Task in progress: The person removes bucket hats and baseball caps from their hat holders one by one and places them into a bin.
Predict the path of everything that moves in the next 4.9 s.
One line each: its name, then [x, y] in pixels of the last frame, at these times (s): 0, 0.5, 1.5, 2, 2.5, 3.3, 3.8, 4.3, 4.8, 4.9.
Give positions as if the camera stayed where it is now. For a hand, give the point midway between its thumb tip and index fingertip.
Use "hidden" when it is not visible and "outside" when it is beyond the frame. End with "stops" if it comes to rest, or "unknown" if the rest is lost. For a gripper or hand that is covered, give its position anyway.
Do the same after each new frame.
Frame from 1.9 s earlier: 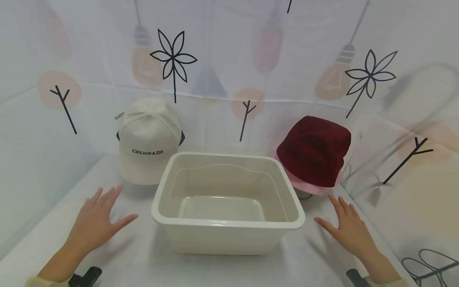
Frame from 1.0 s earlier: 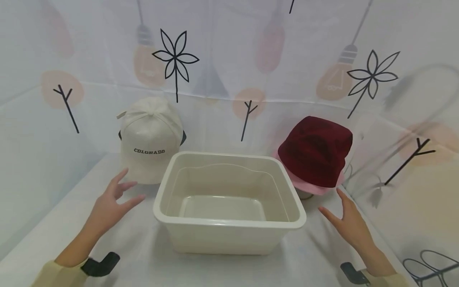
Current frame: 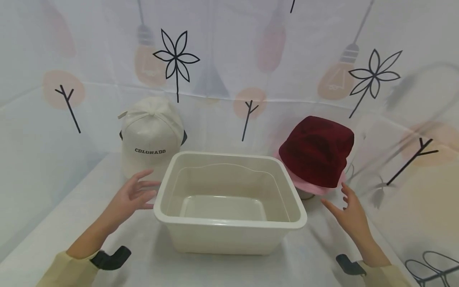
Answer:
dark red bucket hat: [317, 150] [317, 150] [317, 150] [317, 150] [317, 150] [317, 150] [317, 150] [319, 143] [322, 137] [322, 135]
left hand: [160, 181] [167, 183] stops
right hand: [341, 192] [343, 187] [348, 169] [348, 162] [348, 156] [343, 153] [345, 154] [354, 143] [357, 133] [357, 130]

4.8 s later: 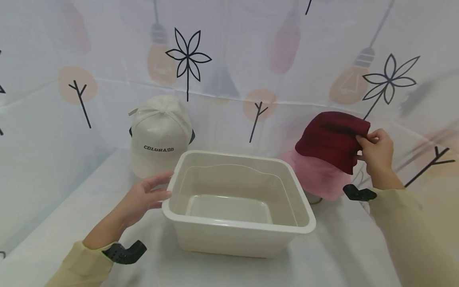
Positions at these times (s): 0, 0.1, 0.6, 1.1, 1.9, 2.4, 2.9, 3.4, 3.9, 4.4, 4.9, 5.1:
dark red bucket hat: [333, 141] [333, 139] [336, 129] [343, 117] [330, 111] [317, 114] [299, 125] [276, 145] [248, 164] [233, 174] [221, 190] [217, 192]
right hand: [370, 138] [371, 135] [376, 124] [383, 111] [373, 99] [362, 98] [347, 104] [319, 121] [283, 140] [258, 150] [239, 171] [235, 178]

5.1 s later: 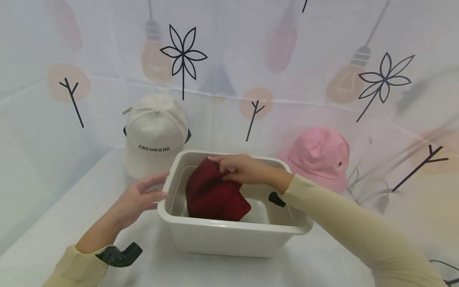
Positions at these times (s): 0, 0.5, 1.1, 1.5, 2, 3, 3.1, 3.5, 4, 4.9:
dark red bucket hat: [214, 192] [200, 196] [206, 200] [213, 199] stops
right hand: [231, 178] [217, 202] [222, 214] [224, 204] [244, 195] [296, 198] [301, 196] [314, 195] [322, 186] [341, 166]

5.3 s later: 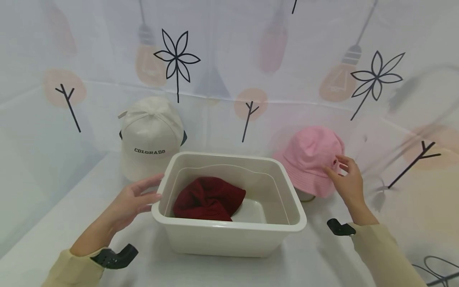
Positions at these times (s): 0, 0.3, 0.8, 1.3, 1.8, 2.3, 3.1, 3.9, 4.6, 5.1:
pink bucket hat: [312, 160] [312, 160] [312, 160] [312, 160] [311, 159] [310, 155] [317, 146] [325, 132] [329, 120] [327, 118]
right hand: [339, 160] [340, 156] [338, 148] [331, 146] [335, 146] [341, 140] [352, 127] [364, 111] [370, 93] [375, 90]

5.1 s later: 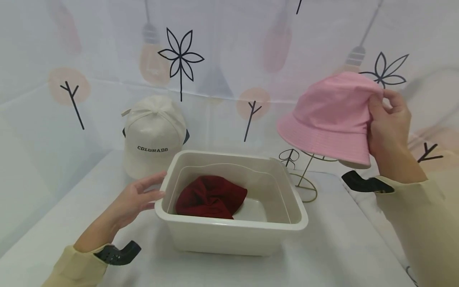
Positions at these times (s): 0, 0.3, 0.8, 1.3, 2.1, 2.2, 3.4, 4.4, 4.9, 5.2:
pink bucket hat: [331, 119] [328, 121] [316, 128] [299, 134] [265, 153] [259, 157] [239, 171] [217, 179] [217, 185] [218, 184]
right hand: [379, 92] [382, 91] [367, 96] [351, 101] [307, 119] [300, 123] [270, 136] [236, 176] [233, 186] [231, 188]

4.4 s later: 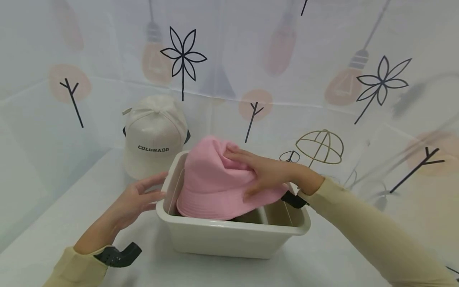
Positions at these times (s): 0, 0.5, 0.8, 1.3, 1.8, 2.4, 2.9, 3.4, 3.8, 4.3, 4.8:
pink bucket hat: [221, 181] [220, 186] [221, 186] [215, 193] [219, 202] [225, 202] stops
right hand: [239, 178] [236, 188] [233, 190] [219, 201] [232, 216] [233, 209] [241, 194] [254, 187] [269, 191] [280, 200] [295, 193]

